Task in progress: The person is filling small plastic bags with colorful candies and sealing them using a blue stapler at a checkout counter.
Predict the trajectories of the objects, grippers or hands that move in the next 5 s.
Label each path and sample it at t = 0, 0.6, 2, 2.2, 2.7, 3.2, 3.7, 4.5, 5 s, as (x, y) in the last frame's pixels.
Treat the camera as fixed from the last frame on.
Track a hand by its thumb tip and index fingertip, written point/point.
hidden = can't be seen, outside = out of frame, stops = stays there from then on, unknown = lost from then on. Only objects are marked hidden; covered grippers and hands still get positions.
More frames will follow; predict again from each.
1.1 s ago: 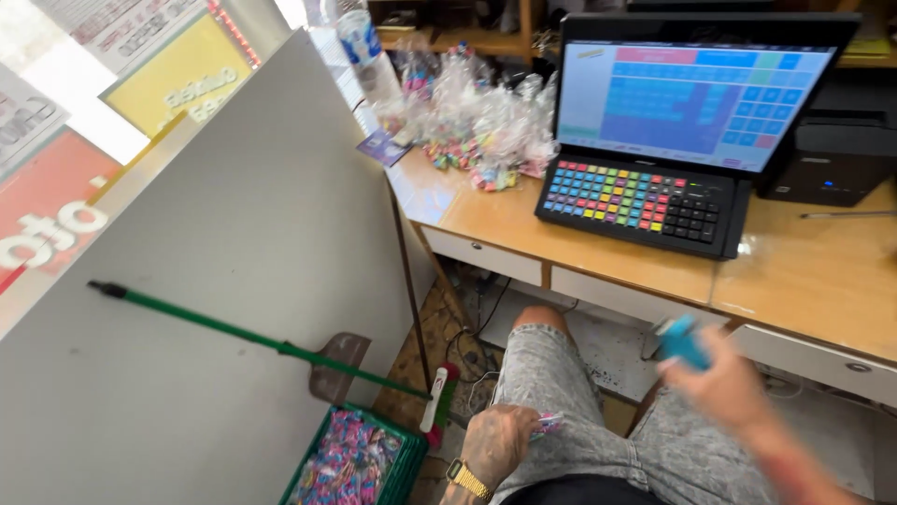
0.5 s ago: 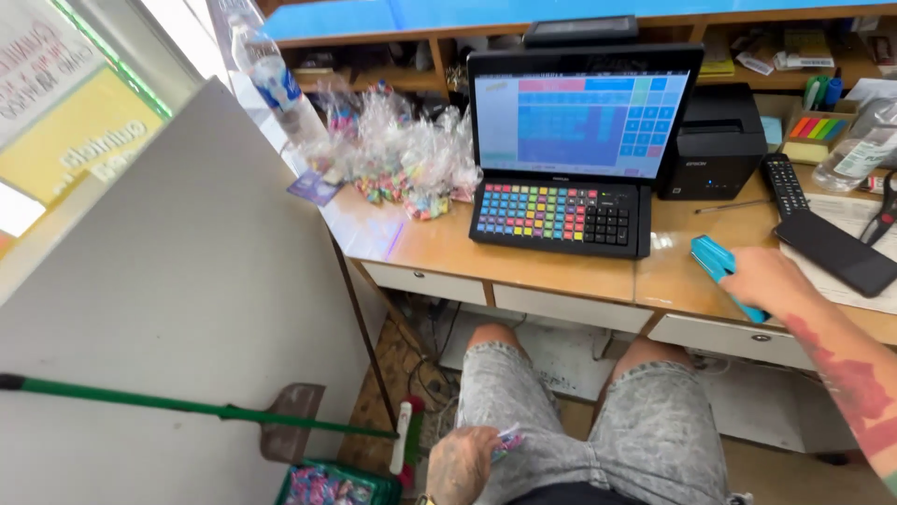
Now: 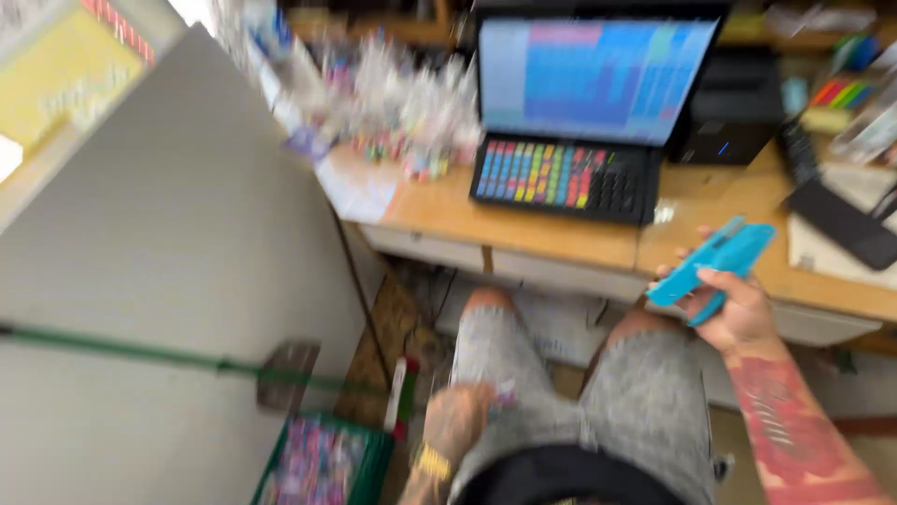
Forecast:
blue stapler: (715, 267) (532, 375) (527, 379) (535, 375) (507, 376) (508, 390) (519, 378) (513, 390) (708, 233)
small clear bag of colorful candies: (502, 396) (497, 400) (500, 398) (491, 401) hidden hidden hidden (482, 394) (508, 392)
left hand: (486, 394)/(482, 408) (491, 394)/(489, 398) (492, 398)/(492, 388) (464, 403)/(465, 394) (467, 403)/(469, 397) (470, 404)/(472, 393) (477, 397)/(478, 392) stops
right hand: (702, 272)/(700, 233) (551, 387)/(528, 360) (520, 392)/(508, 368) (527, 391)/(519, 363) (511, 392)/(504, 381) (507, 394)/(505, 382) (527, 395)/(512, 378) (527, 396)/(511, 374) (699, 250)/(713, 237)

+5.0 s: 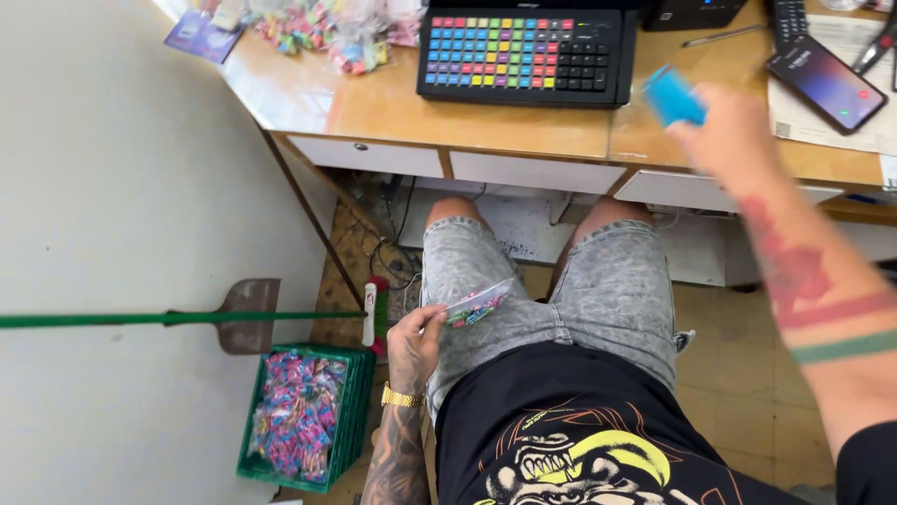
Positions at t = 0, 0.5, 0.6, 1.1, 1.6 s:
blue stapler: (683, 108) (703, 118) (703, 120) (496, 259) (477, 293)
small clear bag of colorful candies: (476, 306) (478, 304) (477, 302) (469, 306) (446, 316)
right hand: (673, 129)/(688, 112) (698, 128)/(717, 122) (698, 128)/(719, 128) (514, 273)/(484, 244) (491, 285)/(478, 275)

